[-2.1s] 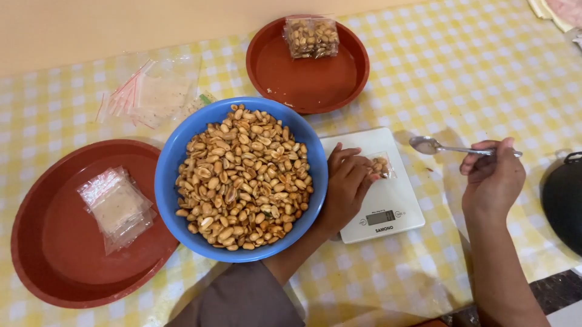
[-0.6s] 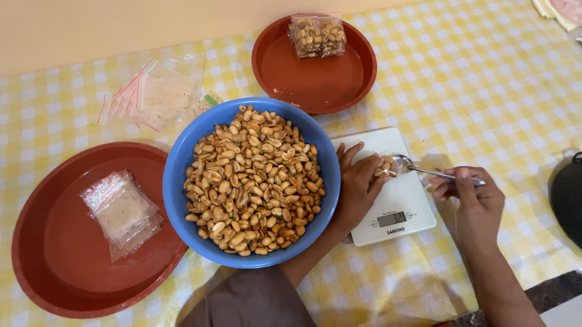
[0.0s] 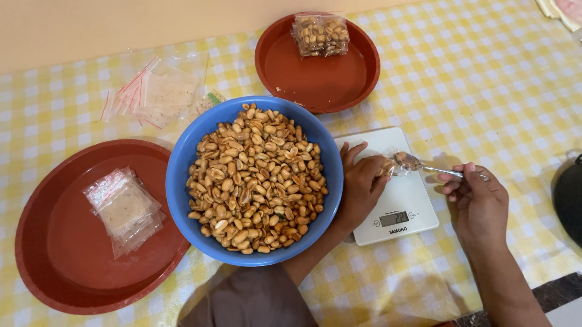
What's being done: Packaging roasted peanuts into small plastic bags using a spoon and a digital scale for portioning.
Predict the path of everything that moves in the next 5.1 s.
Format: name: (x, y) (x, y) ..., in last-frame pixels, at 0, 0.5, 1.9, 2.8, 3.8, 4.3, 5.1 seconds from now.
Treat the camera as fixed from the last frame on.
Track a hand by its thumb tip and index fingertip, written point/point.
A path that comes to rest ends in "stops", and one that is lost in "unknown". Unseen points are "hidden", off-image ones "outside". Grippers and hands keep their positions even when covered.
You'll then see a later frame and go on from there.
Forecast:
metal spoon: (438, 170) (450, 166) (451, 167) (430, 167) (455, 163) (455, 163) (443, 156)
right hand: (468, 165)/(456, 170) (482, 161)/(469, 168) (493, 161)/(472, 168) (466, 157)/(448, 165) (496, 158)/(475, 166) (499, 162)/(479, 167) (486, 159)/(469, 167)

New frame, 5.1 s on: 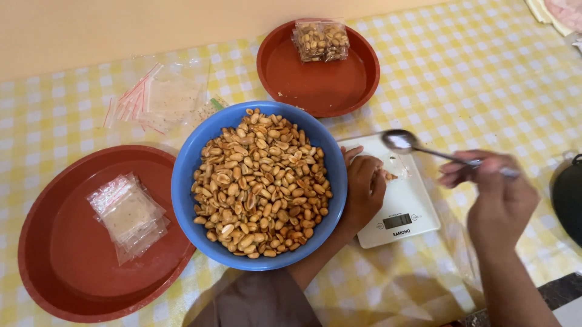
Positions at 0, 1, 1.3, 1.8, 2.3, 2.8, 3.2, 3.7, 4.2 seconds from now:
metal spoon: (444, 156) (454, 161) (438, 164) (434, 166) (436, 163) (434, 164) (433, 163) (440, 164) (456, 158)
right hand: (486, 159)/(470, 167) (499, 143)/(467, 156) (480, 146)/(450, 160) (470, 144)/(448, 158) (470, 149)/(451, 158) (470, 151)/(448, 160) (470, 153)/(449, 159) (479, 148)/(455, 159) (499, 146)/(472, 154)

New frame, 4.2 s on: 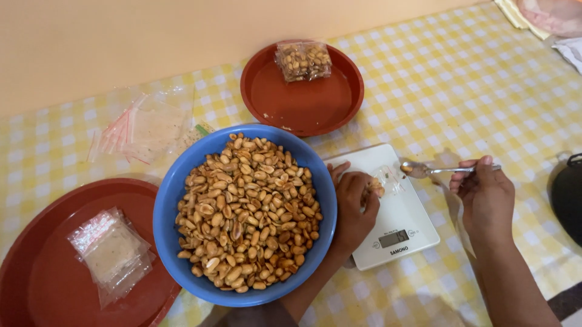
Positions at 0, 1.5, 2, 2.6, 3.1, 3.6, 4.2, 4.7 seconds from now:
metal spoon: (447, 170) (464, 185) (448, 183) (358, 204) (322, 238) (303, 275) (467, 179) (460, 172)
left hand: (371, 192)/(371, 188) (411, 205)/(397, 182) (414, 207)/(402, 176) (380, 196)/(372, 179) (380, 196)/(374, 174) (374, 196)/(373, 189) (367, 195)/(372, 187) (371, 200)/(378, 194)
right hand: (488, 156)/(463, 165) (507, 174)/(481, 180) (486, 173)/(461, 181) (399, 217)/(375, 207) (346, 268)/(333, 252) (324, 309)/(317, 302) (526, 182)/(515, 184) (505, 164)/(488, 171)

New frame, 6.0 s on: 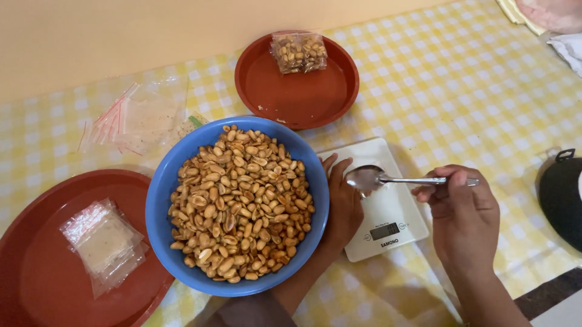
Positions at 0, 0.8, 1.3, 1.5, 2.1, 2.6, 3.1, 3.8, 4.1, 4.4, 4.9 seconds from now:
metal spoon: (407, 181) (272, 239) stops
small zip bag of peanuts: (375, 180) (375, 180) (374, 182) (375, 181) (386, 182) (383, 181) (388, 192) (387, 191) (388, 189) (389, 191) (390, 194)
left hand: (350, 186)/(354, 167) (358, 187)/(361, 179) (360, 187)/(361, 183) (367, 187)/(365, 172) (373, 186)/(368, 161) (373, 186)/(370, 162) (384, 189)/(384, 181) (383, 190)/(383, 183) (381, 189)/(381, 185) (383, 188)/(382, 188) (381, 190)/(384, 193)
right hand: (460, 177)/(439, 174) (333, 275)/(326, 209) (381, 178)/(382, 167) (385, 177)/(382, 168) (403, 171)/(413, 180) (396, 183)/(408, 144) (387, 186)/(387, 180) (395, 186)/(393, 178) (396, 187)/(395, 179) (396, 187)/(392, 182) (388, 198)/(383, 188)

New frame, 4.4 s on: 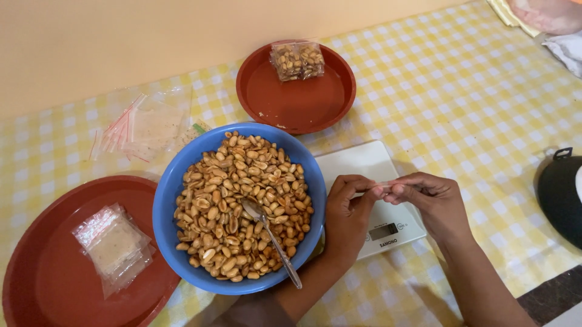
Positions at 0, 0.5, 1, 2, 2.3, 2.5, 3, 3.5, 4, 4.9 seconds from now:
left hand: (379, 187)/(378, 187) (377, 189)/(380, 192) (374, 187)/(376, 190) (382, 190)/(386, 193) (383, 193)/(387, 193) (380, 192)/(385, 192) (371, 189)/(377, 178) (391, 199)/(387, 189) stops
right hand: (392, 186)/(389, 181) (385, 197)/(380, 187) (382, 196)/(378, 186) (387, 197)/(390, 190) (389, 198)/(400, 198) (389, 196)/(395, 191) (386, 200)/(380, 185) (396, 194)/(399, 172) (394, 190)/(400, 164) (393, 202)/(394, 161)

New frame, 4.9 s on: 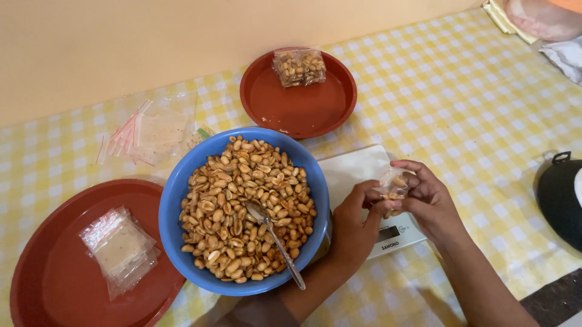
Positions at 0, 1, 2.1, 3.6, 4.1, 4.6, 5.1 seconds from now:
small zip bag of peanuts: (392, 192) (396, 191) (392, 184) (384, 180) (384, 177) (381, 182) (380, 180)
left hand: (387, 199)/(379, 183) (386, 201)/(378, 177) (390, 203)/(370, 169) (376, 195)/(364, 171) (385, 199)/(368, 170) (381, 200)/(367, 171) (386, 204)/(367, 177)
right hand: (393, 205)/(394, 165) (398, 191)/(402, 157) (397, 191)/(404, 159) (392, 197)/(399, 159) (394, 193)/(401, 164) (389, 200)/(395, 161) (393, 198)/(397, 161)

